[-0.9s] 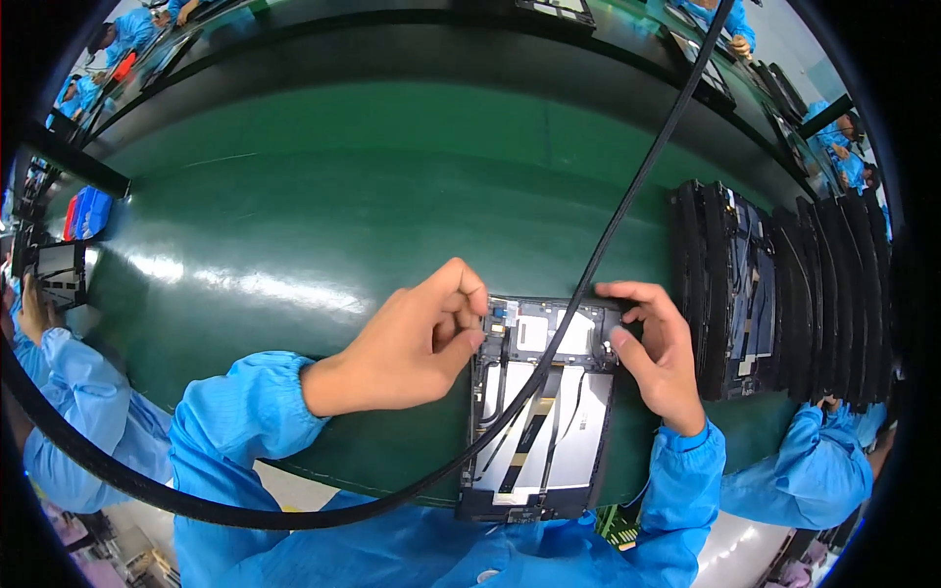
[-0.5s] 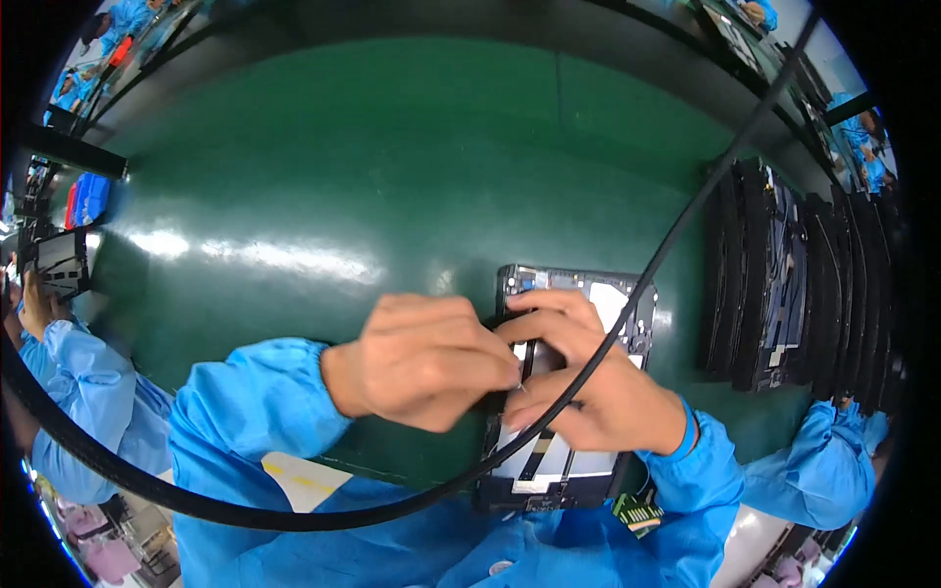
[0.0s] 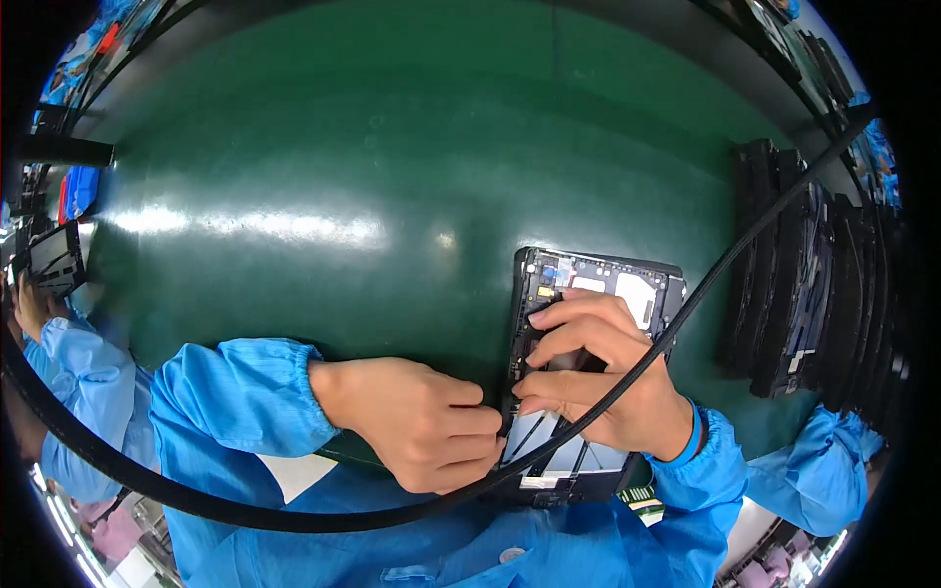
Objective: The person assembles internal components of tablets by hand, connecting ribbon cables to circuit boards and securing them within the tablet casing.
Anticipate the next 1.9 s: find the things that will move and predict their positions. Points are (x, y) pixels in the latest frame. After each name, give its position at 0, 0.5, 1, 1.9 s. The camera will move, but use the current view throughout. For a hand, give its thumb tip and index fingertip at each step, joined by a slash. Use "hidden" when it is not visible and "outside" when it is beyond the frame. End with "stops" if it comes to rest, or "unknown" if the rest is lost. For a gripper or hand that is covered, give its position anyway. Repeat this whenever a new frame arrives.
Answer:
thin black antenna cable: (510, 419) (509, 407) (512, 389) (510, 327)
left hand: (461, 455)/(469, 438) (462, 431)/(457, 422) (470, 412)/(478, 401) (478, 372)/(483, 353)
right hand: (525, 419)/(527, 389) (519, 416)/(514, 374) (525, 387)/(520, 355) (532, 316)/(522, 304)

